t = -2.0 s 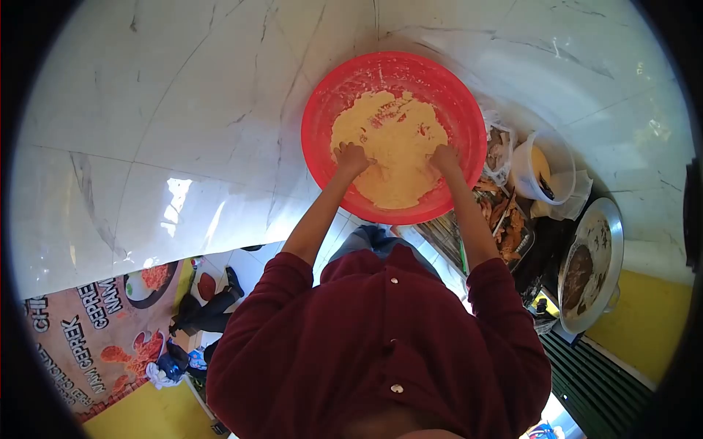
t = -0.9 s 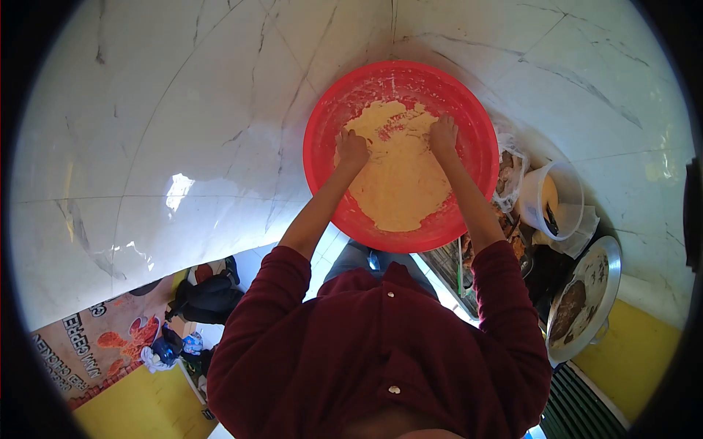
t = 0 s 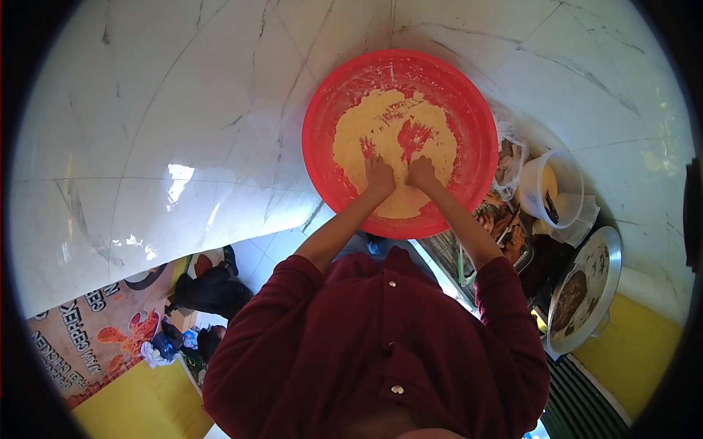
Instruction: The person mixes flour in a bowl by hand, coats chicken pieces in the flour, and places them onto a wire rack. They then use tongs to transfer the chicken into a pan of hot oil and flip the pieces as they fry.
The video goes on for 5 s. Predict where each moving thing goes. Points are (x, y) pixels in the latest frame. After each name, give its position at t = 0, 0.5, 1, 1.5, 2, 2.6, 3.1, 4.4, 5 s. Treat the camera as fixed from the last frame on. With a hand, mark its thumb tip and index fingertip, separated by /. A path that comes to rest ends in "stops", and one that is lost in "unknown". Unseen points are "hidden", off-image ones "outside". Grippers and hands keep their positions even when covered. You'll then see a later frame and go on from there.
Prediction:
left hand: (387, 178)/(381, 170) (381, 171)/(365, 165) (383, 179)/(372, 165) (388, 179)/(382, 171) (379, 165)/(360, 160) (385, 180)/(375, 168) (349, 143)/(342, 139) (375, 184)/(363, 167) (377, 151)/(364, 147)
right hand: (413, 174)/(417, 165) (435, 169)/(444, 164) (428, 180)/(438, 163) (416, 180)/(419, 173) (438, 169)/(446, 162) (418, 179)/(429, 169) (451, 146)/(458, 140) (415, 177)/(431, 163) (423, 144)/(427, 145)

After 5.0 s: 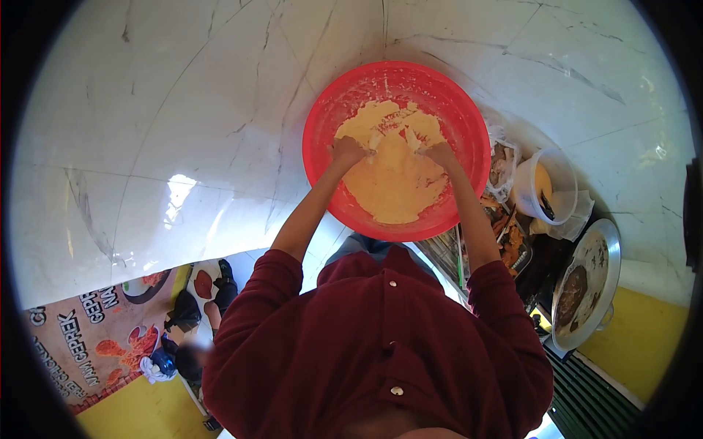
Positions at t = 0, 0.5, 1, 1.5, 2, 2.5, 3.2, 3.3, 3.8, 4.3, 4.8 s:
left hand: (374, 159)/(361, 156) (376, 162)/(377, 155) (377, 185)/(361, 179) (368, 193)/(364, 177) (361, 192)/(353, 183) (384, 199)/(378, 191) (369, 183)/(358, 173) (373, 183)/(363, 176) (385, 181)/(375, 176) (358, 159)/(355, 154) (385, 185)/(376, 181)
right hand: (418, 151)/(422, 152) (413, 162)/(415, 154) (425, 185)/(434, 187) (391, 182)/(404, 172) (429, 183)/(440, 173) (407, 202)/(416, 195) (402, 178)/(419, 171) (389, 176)/(407, 170) (404, 175)/(416, 171) (425, 160)/(430, 156) (416, 184)/(417, 179)

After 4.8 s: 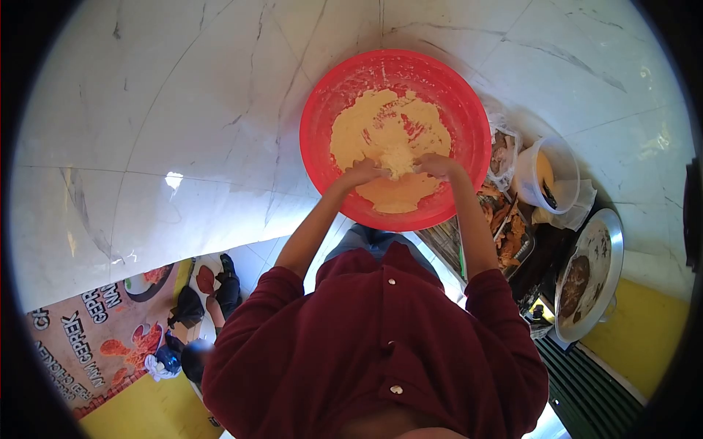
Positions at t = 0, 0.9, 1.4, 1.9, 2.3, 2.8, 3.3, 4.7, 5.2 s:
flour-coated chicken pieces: (397, 161) (390, 170) (393, 173) (395, 176) (393, 165) hidden hidden hidden hidden
left hand: (384, 174)/(375, 170) (379, 181)/(373, 172) (346, 162)/(340, 153) (378, 183)/(370, 176) (374, 174)/(369, 169) (370, 173)/(357, 166) (363, 169)/(359, 163) (381, 193)/(376, 183) (439, 246)/(442, 233)
right hand: (416, 173)/(417, 168) (397, 174)/(411, 166) (430, 172)/(437, 165) (403, 188)/(410, 182) (421, 172)/(427, 172) (421, 170)/(433, 165) (425, 170)/(430, 159) (429, 190)/(437, 196) (458, 246)/(463, 245)

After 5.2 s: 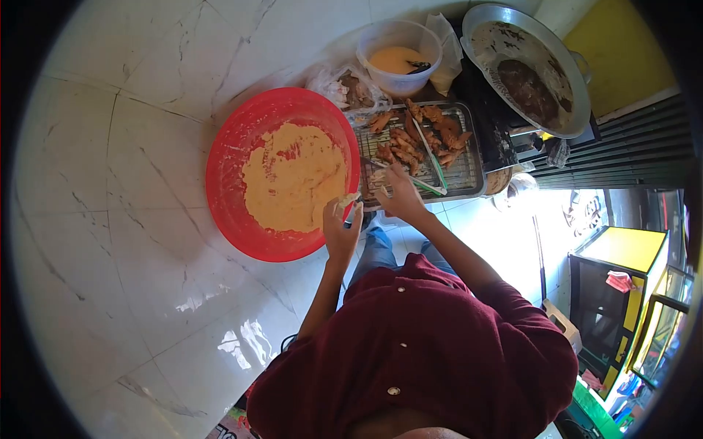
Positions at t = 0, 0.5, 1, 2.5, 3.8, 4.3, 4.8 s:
metal tongs with green grips: (424, 168) (417, 166) (420, 167) (508, 218) (574, 101) stops
left hand: (360, 209)/(351, 198) (397, 203)/(393, 191) (398, 196)/(396, 191) (525, 226)/(524, 216) (524, 155)/(503, 138) (526, 154)/(507, 142) (521, 155)/(505, 145)
right hand: (377, 191)/(382, 185) (423, 189)/(437, 173) (425, 188)/(443, 165) (533, 265)/(520, 258) (600, 120)/(597, 95) (612, 112)/(609, 99) (603, 112)/(601, 101)

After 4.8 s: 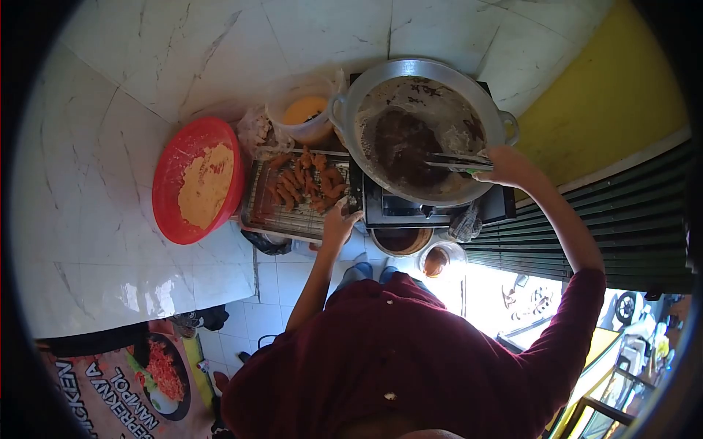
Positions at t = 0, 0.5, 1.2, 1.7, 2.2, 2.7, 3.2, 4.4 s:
metal tongs with green grips: (457, 162) (469, 166) (455, 150) (429, 142) (444, 147) (456, 150) (434, 133) (471, 168)
golden battered chicken piece: hidden (423, 148) hidden hidden (400, 132) (413, 132) (391, 114) hidden
right hand: (480, 177)/(489, 163) (502, 190)/(509, 171) (483, 170)/(494, 156) (441, 153)/(460, 147) (461, 165)/(473, 153) (477, 174)/(488, 156) (458, 157)/(466, 143) (490, 184)/(501, 168)

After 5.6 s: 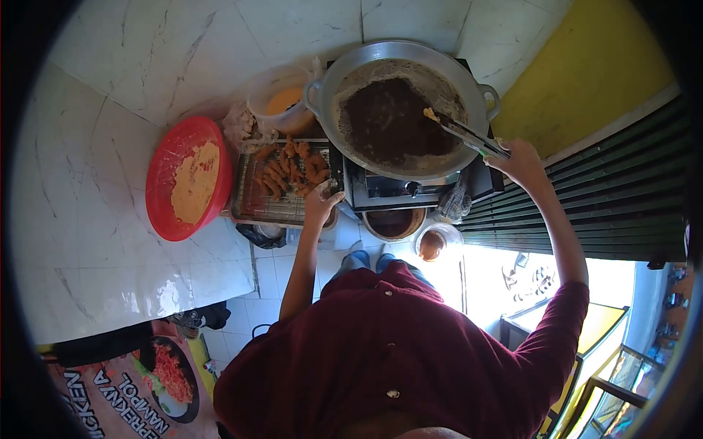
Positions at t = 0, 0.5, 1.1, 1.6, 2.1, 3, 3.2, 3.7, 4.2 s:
metal tongs with green grips: (470, 137) (480, 143) (473, 143) (415, 119) (289, 190) (278, 180) (285, 182) (280, 193) (280, 193)
left hand: (342, 194)/(339, 185) (342, 193)/(339, 185) (342, 194)/(336, 185) (309, 201)/(309, 196) (260, 234)/(255, 229) (255, 223)/(251, 221) (256, 224)/(251, 222) (216, 231)/(220, 229) (190, 219)/(184, 216)
right hand: (491, 161)/(501, 143) (496, 167)/(505, 156) (493, 169)/(502, 159) (437, 162)/(441, 157) (288, 218)/(298, 211) (267, 207)/(277, 194) (268, 205)/(282, 193) (247, 206)/(256, 202) (208, 177)/(206, 173)

